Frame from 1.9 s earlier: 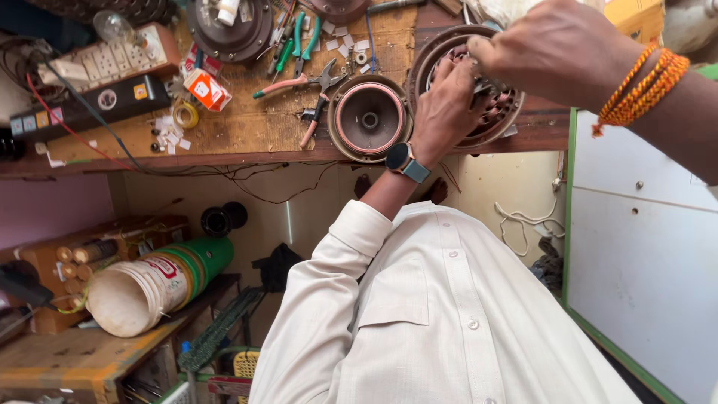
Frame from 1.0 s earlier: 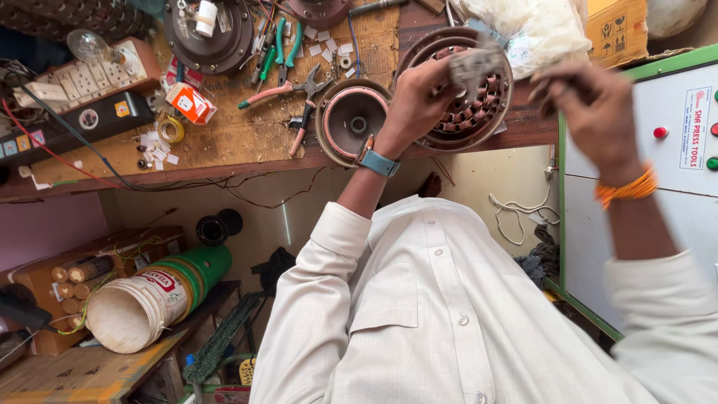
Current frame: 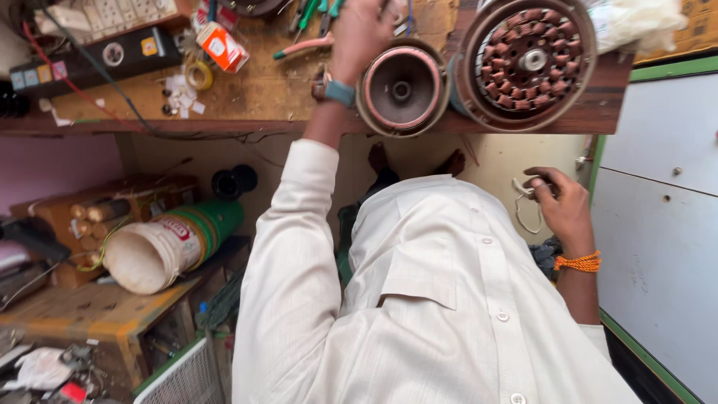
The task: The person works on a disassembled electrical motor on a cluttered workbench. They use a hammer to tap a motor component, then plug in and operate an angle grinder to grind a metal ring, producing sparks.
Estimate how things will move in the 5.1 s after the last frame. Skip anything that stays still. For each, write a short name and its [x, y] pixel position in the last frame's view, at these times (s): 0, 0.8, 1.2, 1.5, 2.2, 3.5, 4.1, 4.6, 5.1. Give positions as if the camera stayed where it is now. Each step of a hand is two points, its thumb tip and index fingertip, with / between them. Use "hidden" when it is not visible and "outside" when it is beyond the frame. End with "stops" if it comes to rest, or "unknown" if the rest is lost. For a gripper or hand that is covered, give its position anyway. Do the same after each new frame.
large steel hex bolt: hidden [562, 127] [464, 165] [453, 149] [430, 143] [440, 186] [437, 142] [436, 139] [445, 147]
pinkish metal rotor ring: [401, 88] [401, 88] [401, 88] [401, 88] [401, 88] [390, 97] [381, 107] [375, 110] [383, 99]
round brown motor cover: [401, 90] [401, 90] [401, 90] [401, 90] [401, 90] [390, 97] [381, 106] [375, 110] [388, 95]
right hand: [535, 180]/[530, 170] [556, 123]/[552, 120] [461, 183]/[475, 173] [442, 164]/[454, 158] [431, 161]/[444, 156] [422, 168]/[436, 167] [436, 156]/[446, 156] [435, 153]/[446, 153] [438, 161]/[451, 159]

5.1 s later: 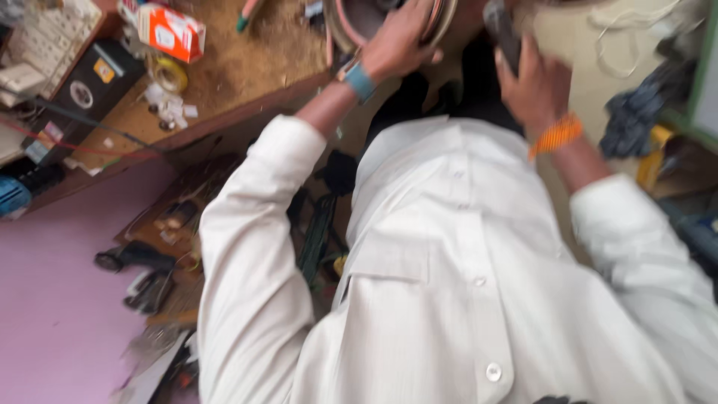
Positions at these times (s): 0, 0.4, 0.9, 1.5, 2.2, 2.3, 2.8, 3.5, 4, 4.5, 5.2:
large steel hex bolt: [505, 36] [512, 79] outside hidden hidden hidden hidden outside hidden outside outside
right hand: [498, 61]/[517, 51] [512, 95]/[537, 94] outside outside outside outside outside unknown

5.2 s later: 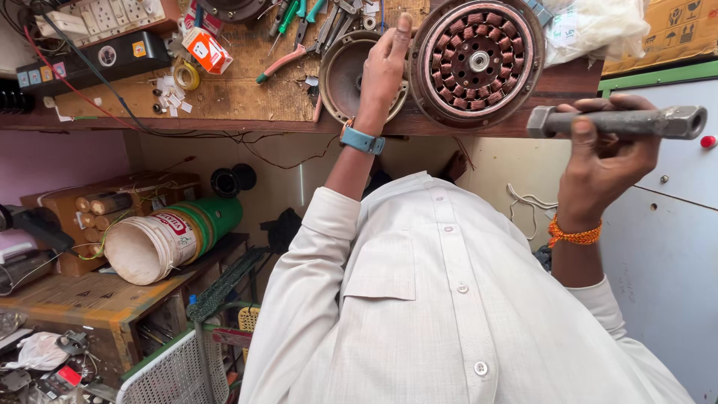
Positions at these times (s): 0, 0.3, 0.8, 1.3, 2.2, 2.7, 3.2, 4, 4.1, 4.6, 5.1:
large steel hex bolt: [617, 122] [614, 136] [570, 110] [556, 98] [558, 84] stops
left hand: [418, 30]/[414, 34] [439, 73]/[411, 23] [404, 21]/[413, 25] [444, 71]/[412, 31] [202, 48]/[264, 37] [171, 87]/[239, 59] [238, 69]/[274, 46] [228, 36]/[281, 20] [221, 33]/[272, 12] outside outside
right hand: [575, 117]/[611, 104] [591, 132]/[613, 119] [555, 117]/[570, 105] [561, 79]/[561, 88] [493, 129]/[480, 135] [345, 158]/[332, 127] [363, 159]/[355, 126] [357, 116]/[354, 93] [357, 105]/[357, 79] [337, 110]/[345, 107] [333, 90]/[329, 96]

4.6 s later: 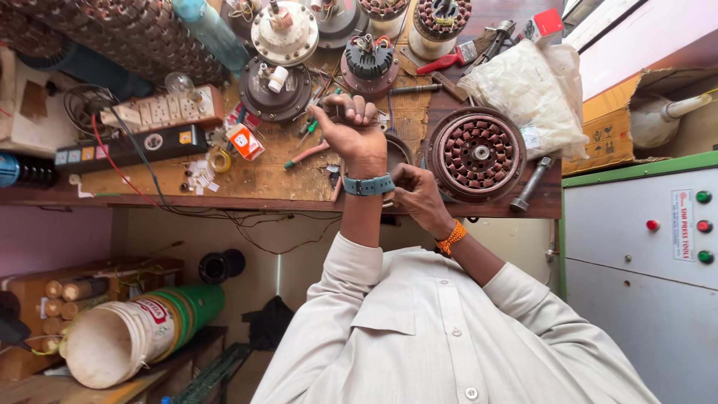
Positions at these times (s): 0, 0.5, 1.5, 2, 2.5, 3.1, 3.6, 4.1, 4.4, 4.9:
round brown motor cover: [390, 160] [390, 160] [390, 160] [390, 160] [390, 160] [390, 160] [379, 166] [289, 177] [268, 196] [270, 188]
steel puller with T-handle screw: [496, 40] [496, 40] [496, 40] [497, 39] [498, 38] hidden hidden hidden [417, 200] [378, 172]
left hand: [304, 104]/[337, 103] [296, 94]/[331, 93] [284, 160]/[309, 162] [368, 289]/[376, 283] [406, 277]/[409, 273] [380, 211]/[389, 215] [356, 162]/[339, 150] [271, 199]/[256, 194] [259, 219]/[245, 216] [262, 214]/[262, 214]
right hand: [383, 190]/[388, 188] [385, 173]/[378, 179] [549, 85]/[552, 89] unknown

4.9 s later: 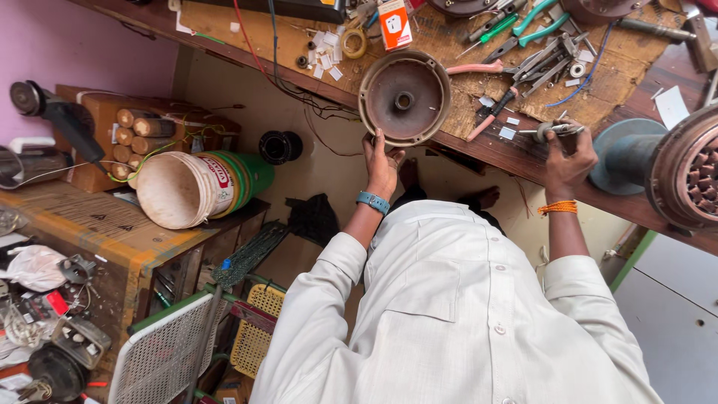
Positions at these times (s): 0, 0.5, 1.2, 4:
steel puller with T-handle screw: [559, 132] [554, 145] [526, 106] [526, 106]
left hand: [382, 126]/[374, 123] [399, 138]/[406, 157] [528, 145]/[538, 139] [491, 207]/[486, 204]
right hand: [550, 125]/[563, 118] [547, 142]/[558, 133] [626, 221]/[635, 209] outside

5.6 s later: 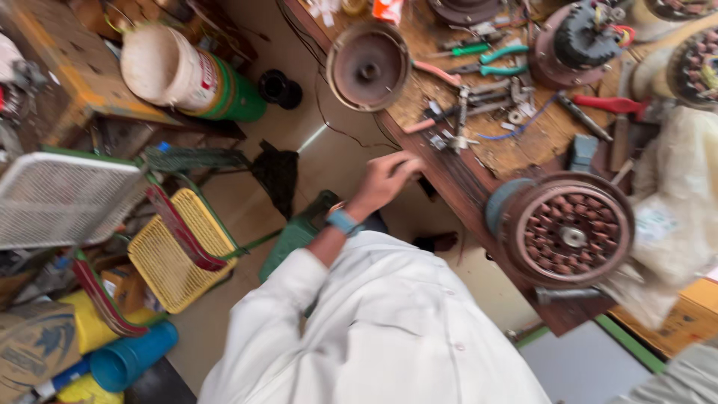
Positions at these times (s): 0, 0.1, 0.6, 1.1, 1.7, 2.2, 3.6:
small orange and white carton: [388, 9] [388, 9] [388, 9] [388, 9] outside outside outside
left hand: [414, 163]/[417, 166] [438, 150]/[441, 147] [379, 42]/[394, 14] outside [379, 0]/outside outside [517, 120]/[518, 121]
right hand: [680, 192]/[706, 168] [648, 190]/[674, 163] [431, 174]/[447, 147] [422, 241]/[440, 234] [442, 265]/[456, 257] [430, 282]/[441, 277] [419, 304]/[423, 299]

